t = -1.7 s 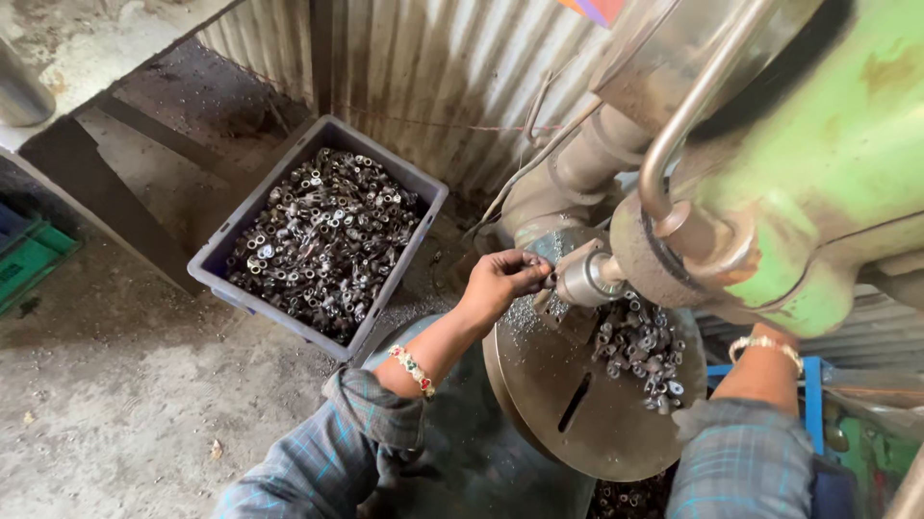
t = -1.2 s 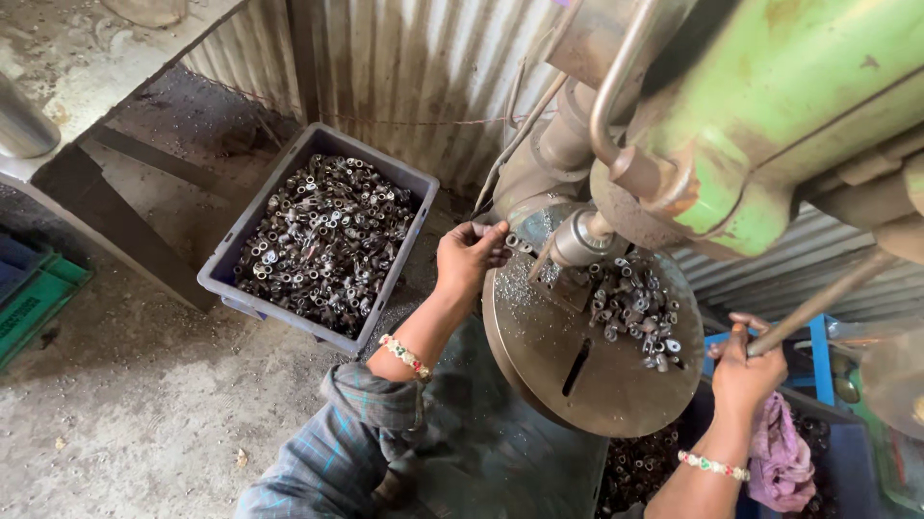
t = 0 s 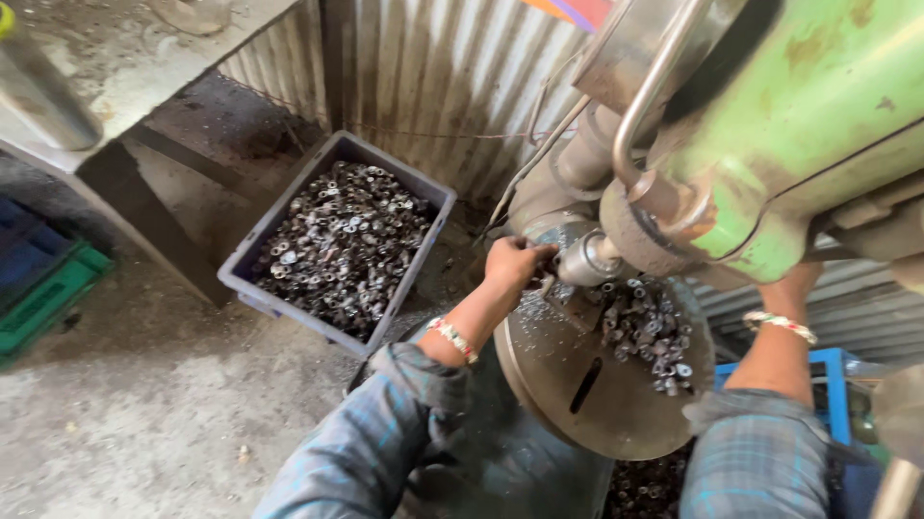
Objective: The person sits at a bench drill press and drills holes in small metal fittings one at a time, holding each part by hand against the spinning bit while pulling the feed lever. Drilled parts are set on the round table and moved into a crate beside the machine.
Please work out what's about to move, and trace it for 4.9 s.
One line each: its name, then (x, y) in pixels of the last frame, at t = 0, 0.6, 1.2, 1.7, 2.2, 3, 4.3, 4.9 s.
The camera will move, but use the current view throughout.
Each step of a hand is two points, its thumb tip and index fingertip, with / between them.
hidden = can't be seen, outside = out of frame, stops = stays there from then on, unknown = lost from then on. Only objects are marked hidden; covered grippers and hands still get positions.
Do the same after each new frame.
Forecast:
drill press feed lever: (830, 254) (805, 354) (806, 346) (833, 324) (831, 329) (827, 337) (826, 294) (821, 345)
small metal fitting: hidden hidden hidden hidden (597, 366) (543, 273) (543, 273) (526, 271)
left hand: (555, 245)/(544, 257) (442, 205)/(377, 204) (583, 372)/(588, 356) (613, 346)/(626, 310) (578, 405)/(595, 391) (529, 288)/(533, 265) (534, 269)/(536, 264) (519, 253)/(515, 266)
right hand: (786, 215)/(792, 206) (747, 348)/(760, 350) (744, 334)/(755, 349) (733, 340)/(749, 347) (735, 344)/(752, 352) (731, 350)/(747, 358) (761, 266)/(763, 264) (738, 362)/(742, 355)

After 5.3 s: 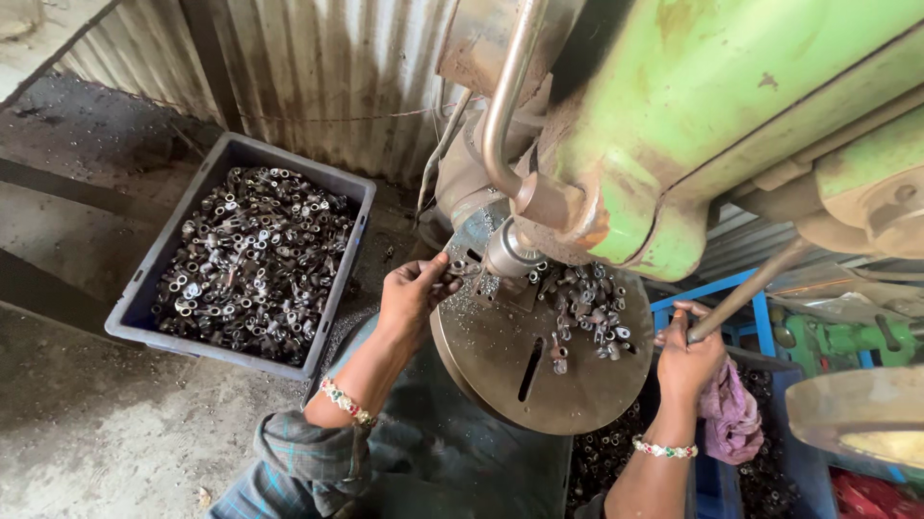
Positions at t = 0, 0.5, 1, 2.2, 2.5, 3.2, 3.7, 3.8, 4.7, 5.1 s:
drill press feed lever: (749, 290) (748, 284) (744, 265) hidden hidden hidden (740, 265) (740, 267) (750, 278) (755, 282)
small metal fitting: (458, 268) (462, 258) (478, 265) hidden hidden hidden hidden hidden hidden hidden
small metal fitting: hidden hidden hidden hidden hidden (460, 240) (471, 247) (476, 252) (494, 260) (468, 256)
left hand: (441, 256)/(445, 270) (457, 241)/(446, 255) (468, 251)/(466, 261) (586, 342)/(609, 312) (562, 340)/(582, 328) (467, 248)/(449, 235) (480, 258)/(471, 238) (480, 261)/(473, 241) (488, 258)/(492, 254) (463, 242)/(454, 254)
right hand: (676, 313)/(680, 306) (677, 310)/(680, 303) (680, 260)/(678, 261) unknown

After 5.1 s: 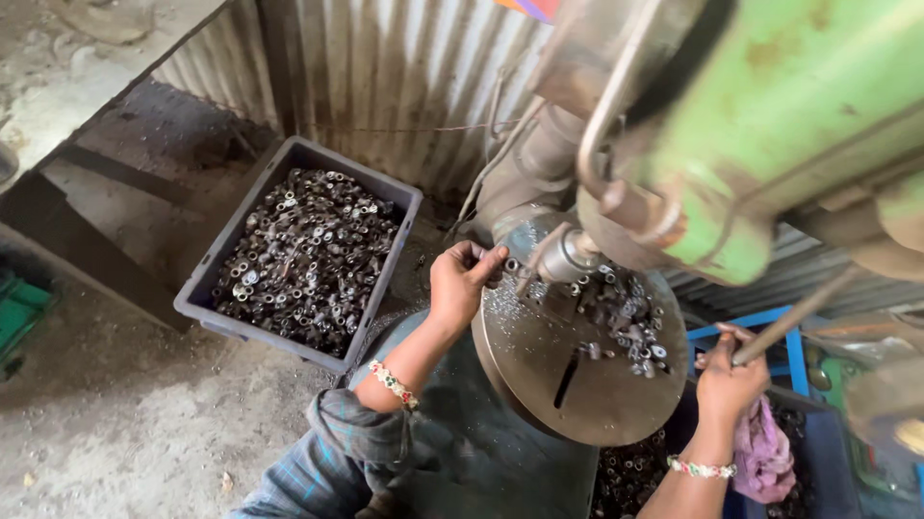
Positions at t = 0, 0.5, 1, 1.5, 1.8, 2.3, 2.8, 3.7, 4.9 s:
drill press feed lever: (794, 316) (789, 311) (801, 313) (815, 315) (773, 306) (757, 308) (787, 310) (805, 320) hidden
small metal fitting: (508, 267) (514, 267) (531, 273) (386, 217) hidden hidden hidden hidden hidden
small metal fitting: hidden hidden hidden hidden (575, 349) (537, 358) (512, 268) (526, 267) (533, 273)
left hand: (505, 252)/(495, 264) (516, 249)/(506, 264) (532, 258)/(520, 272) (399, 233)/(398, 241) (564, 382)/(567, 364) (544, 369)/(538, 357) (495, 285)/(495, 273) (521, 262)/(527, 251) (527, 273)/(529, 268)
right hand: (725, 327)/(723, 322) (718, 333)/(714, 326) (735, 197)/(728, 198) (723, 354)/(737, 347) (693, 329)/(713, 336) (693, 321)/(714, 326) (703, 330)/(726, 336) (715, 335)/(735, 345) (738, 219)/(727, 227)

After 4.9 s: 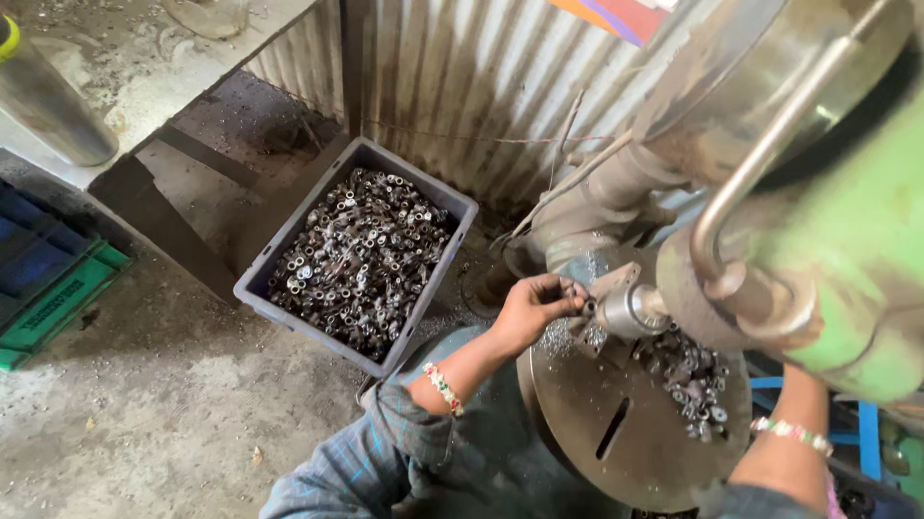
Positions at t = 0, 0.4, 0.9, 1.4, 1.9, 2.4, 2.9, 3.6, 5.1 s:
drill press feed lever: hidden (867, 374) (881, 401) (880, 395) (880, 390) (880, 385) (835, 389) (872, 385) (902, 392)
small metal fitting: (585, 304) (568, 296) (559, 291) (568, 311) (576, 303) hidden hidden hidden hidden
round slotted drill table: (634, 391) (634, 391) (634, 391) (634, 391) (634, 391) (634, 391) (631, 363) (636, 376) (632, 385)
left hand: (579, 303)/(581, 298) (556, 294)/(560, 288) (557, 277)/(541, 289) (568, 299)/(563, 304) (572, 283)/(564, 293) (637, 436)/(643, 420) (709, 421)/(729, 403) (657, 392)/(679, 373) (576, 298)/(586, 294)
right hand: (827, 275)/(812, 282) (802, 348)/(803, 346) (783, 417)/(787, 413) (795, 357)/(803, 353) (805, 315)/(800, 321) (775, 399)/(809, 417) (771, 385)/(799, 405) (788, 389)/(817, 408) (806, 374)/(832, 376)

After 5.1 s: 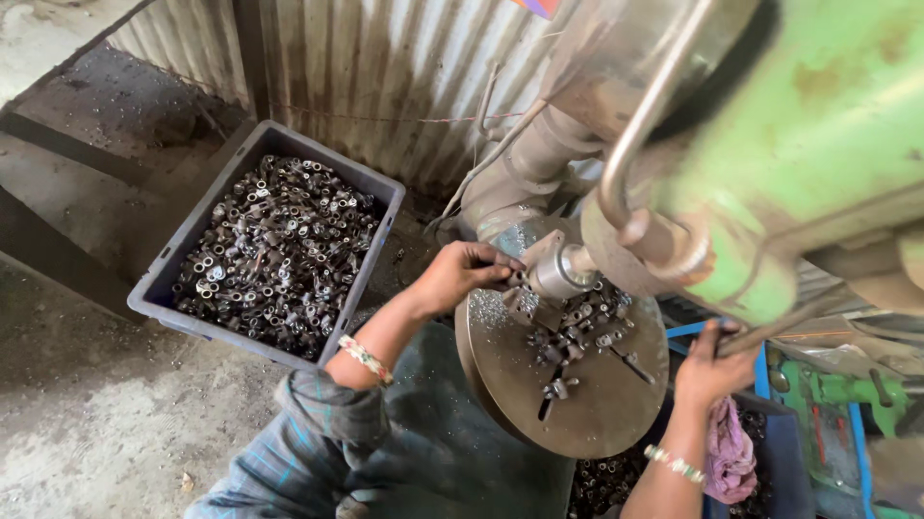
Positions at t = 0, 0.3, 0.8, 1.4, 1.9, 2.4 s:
drill press feed lever: (783, 323) (781, 325) (778, 330) (763, 321) (769, 321) hidden
small metal fitting: (517, 275) (521, 283) (504, 270) (494, 262) (509, 272) (517, 269)
left hand: (509, 271)/(518, 266) (515, 279)/(518, 276) (499, 260)/(499, 259) (497, 244)/(475, 261) (511, 252)/(506, 270) (517, 252)/(517, 261)
right hand: (710, 317)/(730, 316) (740, 214)/(750, 205) (707, 342)/(704, 338) (697, 340)/(693, 335) (706, 328)/(699, 325) (720, 187)/(735, 177)

